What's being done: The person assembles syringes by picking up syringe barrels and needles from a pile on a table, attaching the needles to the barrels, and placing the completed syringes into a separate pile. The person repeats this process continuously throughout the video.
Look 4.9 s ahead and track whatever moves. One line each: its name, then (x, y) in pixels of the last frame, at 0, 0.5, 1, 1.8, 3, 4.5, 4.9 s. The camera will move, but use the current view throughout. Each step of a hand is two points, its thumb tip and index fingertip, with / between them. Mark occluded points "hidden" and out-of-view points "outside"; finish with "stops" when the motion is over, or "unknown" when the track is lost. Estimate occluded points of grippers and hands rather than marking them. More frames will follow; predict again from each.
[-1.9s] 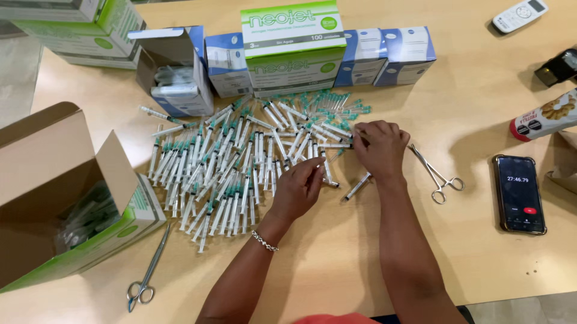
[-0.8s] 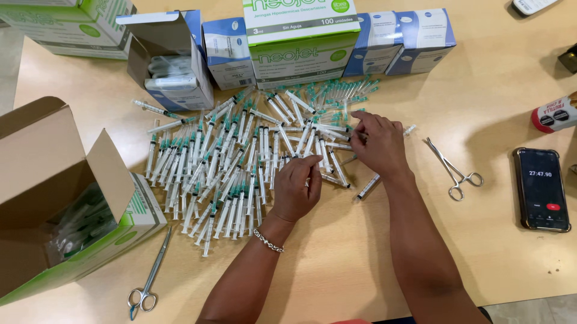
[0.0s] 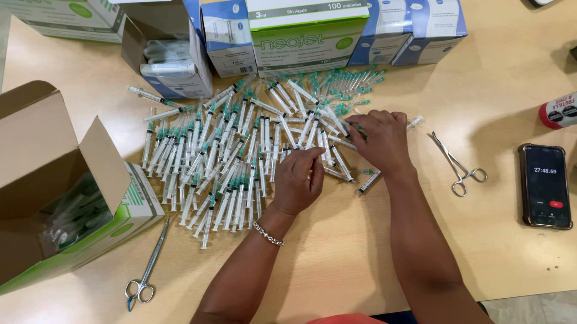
clear plastic syringe barrel: (307, 126) (307, 126) (307, 145) (308, 143) (231, 106) hidden hidden
capped needle with green hub: (352, 125) (357, 118) (335, 139) (339, 136) (244, 88) hidden hidden
capped needle with green hub: hidden hidden hidden hidden hidden (360, 113) (346, 127)
left hand: (318, 158)/(325, 149) (315, 154)/(310, 131) (303, 147)/(304, 140) (293, 145)/(300, 144) (236, 124)/(239, 111) (295, 141)/(302, 132) (297, 142)/(306, 136)
right hand: (350, 127)/(349, 121) (355, 117)/(362, 116) (324, 141)/(326, 133) (333, 139)/(337, 135) (363, 116)/(355, 103) (363, 112)/(359, 110) (344, 127)/(343, 124)

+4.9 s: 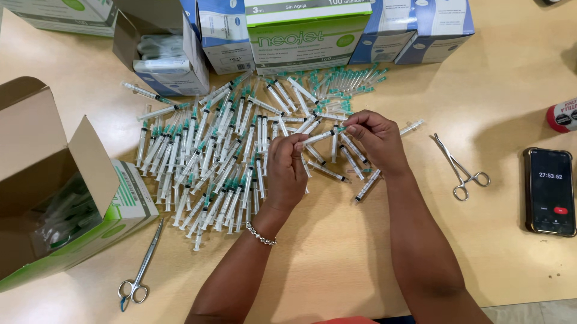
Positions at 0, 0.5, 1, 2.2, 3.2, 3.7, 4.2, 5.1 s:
clear plastic syringe barrel: hidden hidden hidden (308, 134) (314, 135) (316, 136) (316, 137) (269, 116)
capped needle with green hub: hidden hidden hidden (353, 126) (359, 137) (348, 123) (346, 125) (286, 105)
left hand: (297, 143)/(306, 137) (314, 151)/(310, 146) (317, 151)/(325, 134) (303, 143)/(297, 138) (305, 140)/(301, 136) (307, 144)/(304, 137) (308, 145)/(308, 137) (265, 127)/(278, 108)
right hand: (346, 127)/(344, 124) (349, 126)/(350, 121) (362, 115)/(361, 99) (350, 128)/(344, 116) (347, 135)/(346, 123) (359, 117)/(363, 115) (355, 117)/(361, 115) (369, 108)/(368, 100)

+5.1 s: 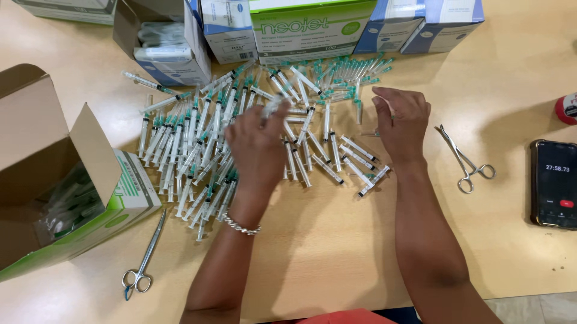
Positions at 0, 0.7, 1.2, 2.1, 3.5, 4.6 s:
clear plastic syringe barrel: (306, 125) (308, 123) (322, 122) (329, 128) (252, 128) hidden
capped needle with green hub: hidden hidden hidden hidden (353, 106) (337, 118)
left hand: (269, 118)/(282, 98) (308, 129)/(293, 119) (308, 130)/(311, 116) (319, 136)/(325, 127) (261, 134)/(271, 122) (303, 130)/(320, 113)
right hand: (375, 99)/(374, 90) (362, 110)/(365, 108) (358, 109)/(352, 106) (354, 110)/(346, 115) (360, 111)/(357, 102) (341, 114)/(337, 113)

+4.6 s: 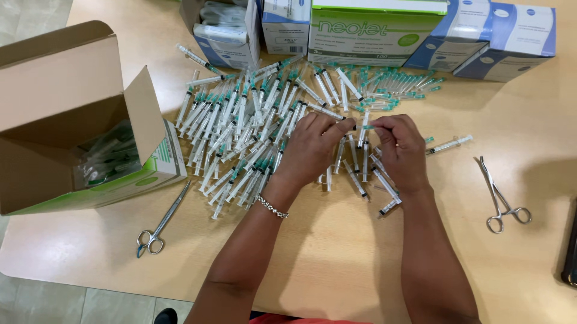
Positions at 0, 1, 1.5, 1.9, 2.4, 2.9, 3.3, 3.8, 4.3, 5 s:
clear plastic syringe barrel: (347, 131) (348, 136) (247, 93) (244, 91) hidden hidden hidden hidden hidden hidden
capped needle with green hub: (373, 127) (369, 135) (248, 75) (246, 75) hidden hidden hidden hidden hidden hidden
clear plastic syringe barrel: hidden hidden hidden hidden hidden (353, 134) (353, 133) (353, 136) (364, 141) (235, 93)
capped needle with green hub: hidden hidden hidden hidden (396, 120) (386, 123) (384, 126) (381, 128) (393, 130) (245, 77)
left hand: (336, 132)/(356, 119) (339, 135)/(356, 124) (262, 116)/(277, 101) (264, 115)/(264, 105) (314, 134)/(302, 130) (345, 142)/(348, 131) (344, 142)/(350, 131) (344, 143)/(351, 132) (355, 153)/(366, 141) (234, 117)/(243, 105)
right hand: (378, 124)/(374, 123) (371, 134)/(366, 135) (383, 127)/(378, 108) (388, 126)/(378, 123) (398, 120)/(398, 118) (395, 118)/(402, 115) (392, 118)/(399, 118) (390, 120)/(397, 121) (395, 126)/(403, 126) (383, 128)/(382, 107)

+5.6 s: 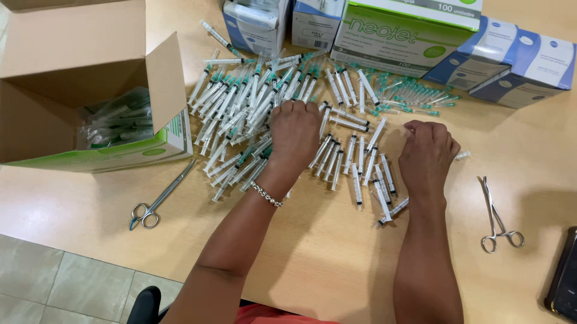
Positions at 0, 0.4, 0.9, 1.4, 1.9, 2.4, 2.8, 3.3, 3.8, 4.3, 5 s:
clear plastic syringe barrel: hidden (362, 128) (367, 135) (366, 136) (367, 138) (369, 139) (272, 84) hidden hidden hidden hidden
capped needle with green hub: (410, 131) (412, 123) (402, 131) (400, 131) (399, 134) (394, 134) (279, 64) hidden hidden hidden hidden
clear plastic syringe barrel: hidden hidden hidden hidden hidden (328, 118) (328, 118) (328, 118) (332, 116) (352, 121) (357, 132)
capped needle with green hub: hidden hidden hidden hidden hidden hidden hidden (401, 128) (406, 131) (403, 126) (379, 137)
left hand: (311, 122)/(308, 114) (347, 140)/(348, 137) (350, 140)/(352, 135) (349, 141)/(352, 135) (356, 143)/(353, 139) (358, 144)/(361, 136) (272, 104)/(281, 81) (322, 126)/(315, 120) (328, 135)/(316, 130) (330, 129)/(339, 117) (346, 133)/(344, 129)
right hand: (411, 134)/(409, 128) (412, 123)/(423, 119) (409, 128)/(411, 128) (404, 128)/(412, 129) (404, 130)/(409, 128) (401, 126)/(403, 125) (398, 135)/(402, 111) (409, 135)/(411, 133) (409, 140)/(405, 130) (412, 126)/(403, 123) (382, 137)/(376, 136)

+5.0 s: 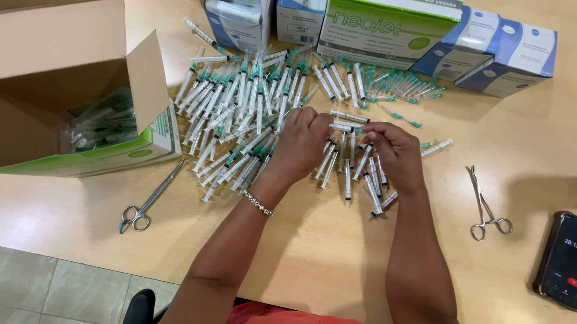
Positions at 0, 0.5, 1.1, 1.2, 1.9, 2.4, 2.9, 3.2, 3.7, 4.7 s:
clear plastic syringe barrel: (341, 127) (278, 81) hidden hidden hidden hidden hidden hidden hidden hidden
capped needle with green hub: (365, 131) (300, 63) hidden hidden hidden hidden hidden hidden hidden hidden
clear plastic syringe barrel: (325, 83) (325, 83) (325, 83) (325, 83) (336, 83) (362, 126) (360, 127) (361, 127) (363, 131) hidden
capped needle with green hub: hidden hidden (415, 116) (414, 119) (403, 119) (389, 125) (389, 124) (385, 125) (384, 126) hidden
left hand: (332, 128)/(329, 124) (270, 87)/(265, 88) (312, 102)/(316, 98) (321, 96)/(322, 93) (329, 98)/(331, 97) (353, 132)/(365, 119) (351, 133)/(368, 119) (353, 134)/(365, 122) (351, 137)/(368, 122) (329, 122)/(345, 114)
right hand: (368, 131)/(362, 130) (411, 120)/(410, 111) (415, 121)/(417, 117) (414, 120)/(421, 107) (404, 115)/(409, 117) (401, 117)/(402, 120) (401, 116)/(405, 119) (395, 119)/(401, 123) (390, 118)/(393, 119) (421, 123)/(425, 118)

